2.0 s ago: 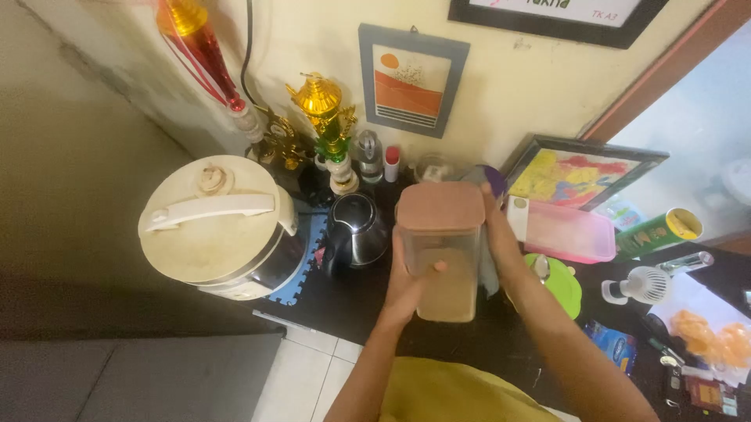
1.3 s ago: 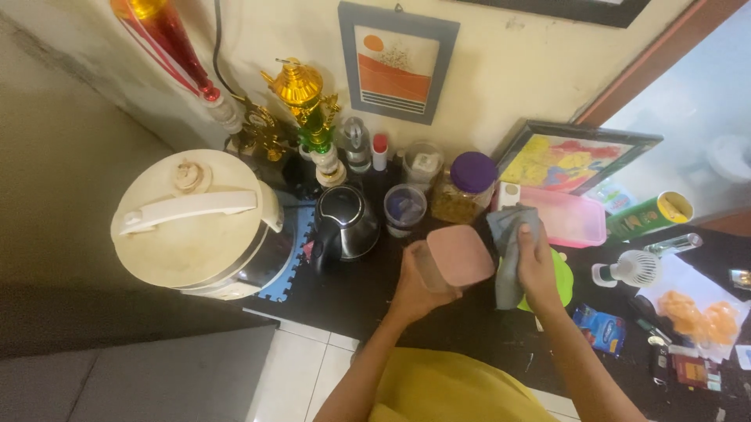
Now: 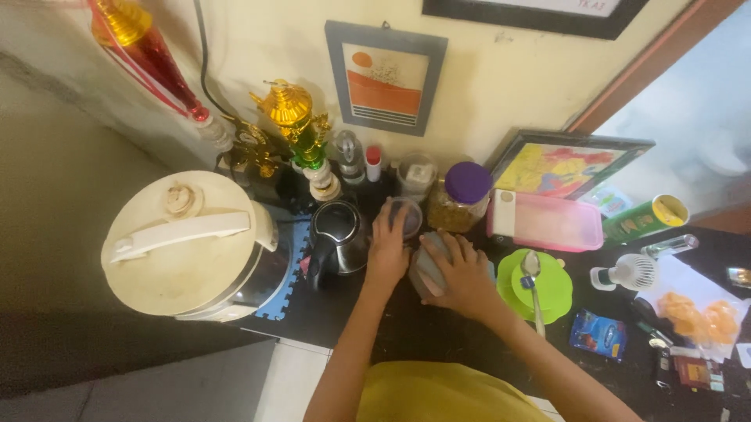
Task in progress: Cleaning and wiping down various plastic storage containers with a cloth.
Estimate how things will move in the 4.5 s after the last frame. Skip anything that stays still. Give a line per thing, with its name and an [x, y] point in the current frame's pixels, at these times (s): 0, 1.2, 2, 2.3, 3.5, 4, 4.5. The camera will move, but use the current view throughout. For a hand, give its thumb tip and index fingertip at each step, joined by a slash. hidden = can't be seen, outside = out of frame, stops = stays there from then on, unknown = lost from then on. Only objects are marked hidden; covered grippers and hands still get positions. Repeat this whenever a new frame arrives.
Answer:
plastic container with pink lid: [429, 275] [422, 272] [388, 227] [397, 207] [397, 207] [397, 207] hidden
clear round jar with blue packets: [404, 218] [367, 208] [340, 247] [355, 242] [406, 272] [346, 254] [374, 243]
grey-blue cloth: [437, 258] [425, 242] [386, 208] [430, 205] [436, 229] [415, 284] [446, 269]
left hand: [406, 248]/[406, 205] [393, 229]/[341, 168] [371, 269]/[299, 215] [381, 266]/[321, 210] [445, 314]/[381, 218] [337, 266]/[310, 194] [371, 279]/[340, 195]
right hand: [424, 302]/[422, 238] [416, 268]/[410, 222] [389, 237]/[379, 192] [407, 226]/[394, 195] [437, 202]/[392, 187] [393, 316]/[411, 247] [419, 303]/[434, 234]

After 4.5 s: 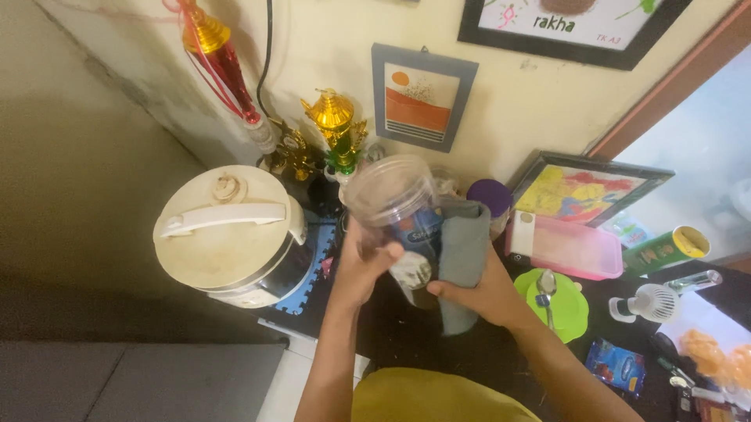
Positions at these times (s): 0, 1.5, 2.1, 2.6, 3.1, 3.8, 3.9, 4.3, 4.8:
clear round jar with blue packets: [401, 223] [427, 209] [419, 221] [447, 233] [409, 221] [437, 228] [436, 227] [432, 206] [473, 192]
grey-blue cloth: [462, 263] [434, 263] [461, 259] [494, 221] [444, 268] [486, 226] [481, 228] [474, 237] [515, 233]
left hand: [397, 253]/[373, 185] [387, 219]/[395, 189] [400, 226]/[401, 206] [417, 235]/[406, 203] [391, 219]/[393, 202] [407, 236]/[402, 195] [408, 233]/[398, 191] [438, 236]/[383, 177] [477, 278]/[454, 270]
right hand: [435, 291]/[453, 231] [420, 276]/[450, 208] [456, 250]/[460, 217] [496, 201]/[486, 173] [431, 262]/[462, 195] [483, 209]/[498, 152] [475, 219]/[478, 185] [438, 264]/[481, 187] [498, 227]/[484, 201]

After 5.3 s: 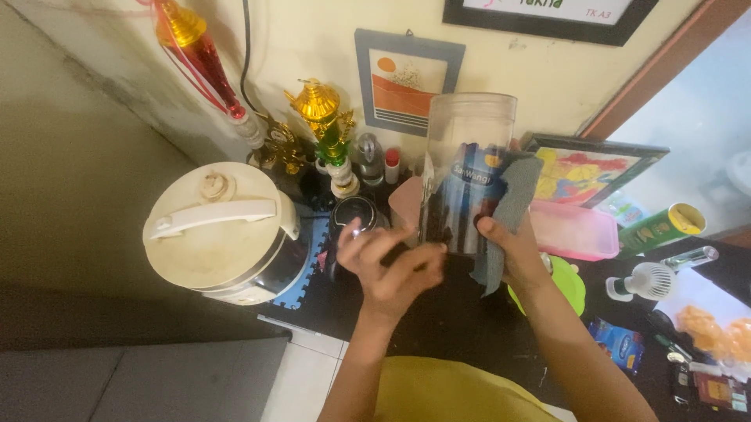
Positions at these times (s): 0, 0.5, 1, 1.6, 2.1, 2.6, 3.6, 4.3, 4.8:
clear round jar with blue packets: [465, 176] [455, 183] [419, 201] [444, 227] [443, 215] [461, 221] [445, 234] [444, 209] [434, 198]
grey-blue cloth: [507, 220] [499, 225] [465, 229] [469, 186] [488, 211] [501, 243] [487, 262] [464, 186] [443, 218]
left hand: [450, 260]/[435, 259] [384, 211]/[371, 197] [384, 203]/[404, 188] [444, 238]/[412, 203] [441, 222]/[418, 192] [407, 217]/[415, 220] [419, 211]/[440, 211] [442, 223]/[436, 184] [414, 184]/[424, 174]
right hand: [485, 223]/[483, 191] [480, 229]/[486, 185] [443, 245]/[442, 225] [452, 174]/[490, 110] [467, 205]/[481, 179] [488, 228]/[481, 219] [477, 247]/[481, 253] [454, 191]/[493, 131] [438, 204]/[475, 183]

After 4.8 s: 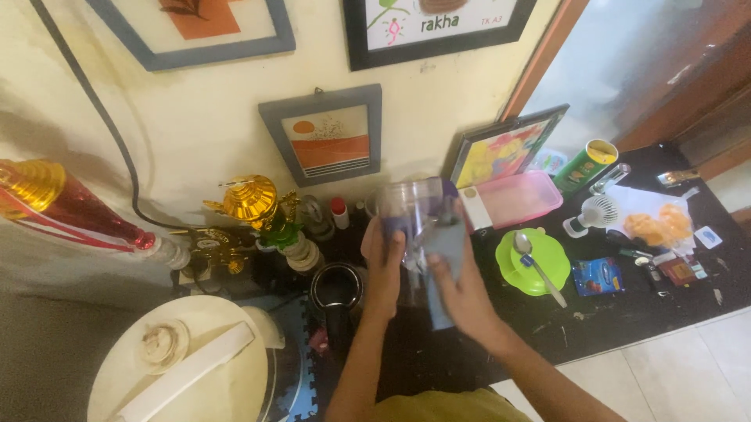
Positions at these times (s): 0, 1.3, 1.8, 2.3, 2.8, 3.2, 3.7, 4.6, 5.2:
clear round jar with blue packets: [417, 238] [439, 227] [418, 209] [438, 250] [430, 252] [439, 273] [454, 275] [433, 260] [447, 278]
grey-blue cloth: [445, 260] [481, 228] [464, 256] [477, 234] [447, 269] [460, 280] [497, 281] [468, 326] [475, 325]
left hand: [396, 237]/[389, 216] [446, 240]/[414, 192] [412, 239]/[376, 190] [443, 269]/[406, 217] [464, 292]/[415, 224] [457, 306]/[429, 234] [469, 328]/[433, 251] [468, 296]/[416, 249] [470, 311]/[419, 255]
right hand: [437, 250]/[454, 210] [468, 231]/[497, 184] [466, 252]/[452, 241] [467, 236]/[506, 172] [450, 301]/[430, 236] [439, 294]/[441, 226] [504, 234]/[476, 235] [476, 296]/[457, 289] [487, 288]/[465, 294]

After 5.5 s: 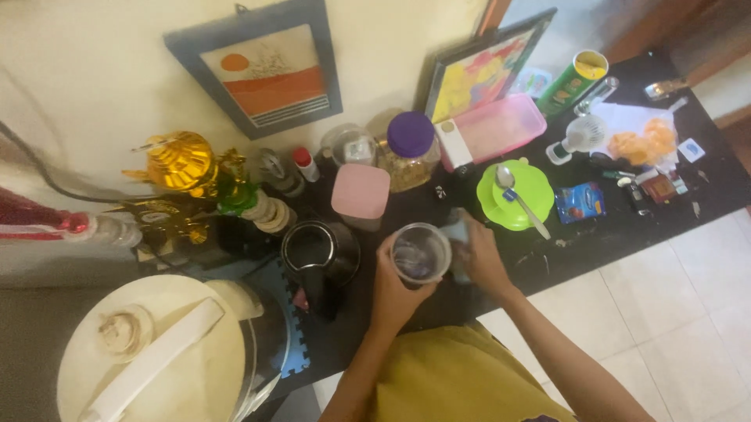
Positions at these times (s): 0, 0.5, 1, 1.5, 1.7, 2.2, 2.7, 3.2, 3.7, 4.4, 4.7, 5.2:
clear round jar with blue packets: [420, 254] [421, 256] [430, 222] [430, 203] [425, 201] [416, 195] stops
grey-blue cloth: [459, 244] [452, 238] [451, 259] [463, 255] [460, 256] [442, 264] [495, 260] [515, 253] [467, 263] [353, 301] [333, 335] [392, 310]
left hand: [440, 280]/[396, 235] [442, 279]/[402, 232] [450, 241]/[404, 201] [448, 222]/[410, 185] [448, 220]/[408, 185] [437, 252]/[405, 228] [415, 324]/[402, 296] [424, 340]/[393, 323] [369, 355]/[331, 352] [297, 393]/[288, 372] [297, 384]/[289, 366] [309, 332]/[307, 321]
right hand: [455, 241]/[464, 214] [437, 285]/[433, 259] [449, 268]/[439, 251] [489, 279]/[468, 248] [479, 284]/[468, 251] [455, 289]/[443, 258] [534, 284]/[500, 270] [549, 290]/[532, 260] [501, 308]/[480, 279] [359, 344]/[330, 322] [336, 378]/[308, 367] [402, 351]/[366, 332]

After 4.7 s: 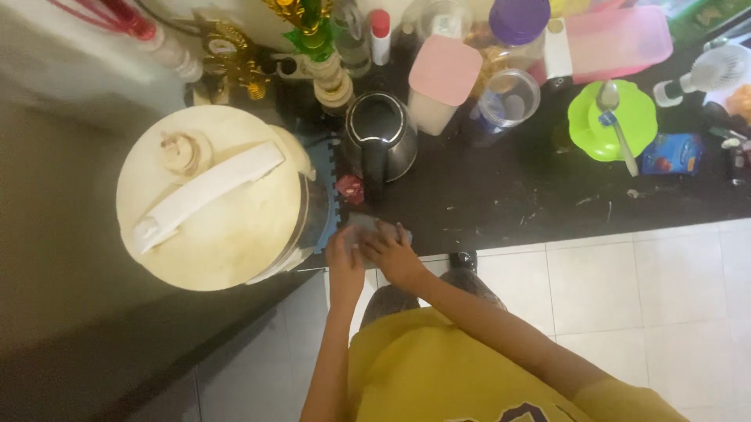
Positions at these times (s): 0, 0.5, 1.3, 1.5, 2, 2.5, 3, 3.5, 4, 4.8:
plastic container with pink lid: [441, 82] [441, 82] [441, 82] [441, 82] [441, 82] [441, 82] [441, 82] [441, 82] [441, 82] [464, 80]
clear round jar with blue packets: [505, 103] [505, 103] [505, 103] [505, 103] [505, 103] [505, 103] [505, 103] [505, 103] [505, 103] [536, 100]
grey-blue cloth: [373, 234] [437, 223] [439, 219] [438, 219] [442, 220] [462, 222] stops
small red packet: [350, 189] [350, 189] [350, 184] [349, 185] [348, 205] [465, 183] [685, 34] [625, 29] [640, 21] [639, 13]
left hand: [355, 247]/[350, 229] [366, 211]/[365, 202] [350, 199]/[353, 195] [347, 200]/[351, 194] [345, 232]/[345, 215] [449, 224]/[458, 204] [585, 134]/[591, 126] [551, 122]/[548, 112] [544, 111]/[538, 100] [488, 104]/[464, 28]
right hand: [384, 258]/[360, 241] [457, 246]/[427, 219] [462, 238]/[433, 216] [461, 241]/[432, 215] [446, 255]/[434, 211] [501, 186]/[468, 186] [698, 40]/[694, 41] [626, 29]/[645, 21] [652, 6]/outside [544, 104]/[574, 33]

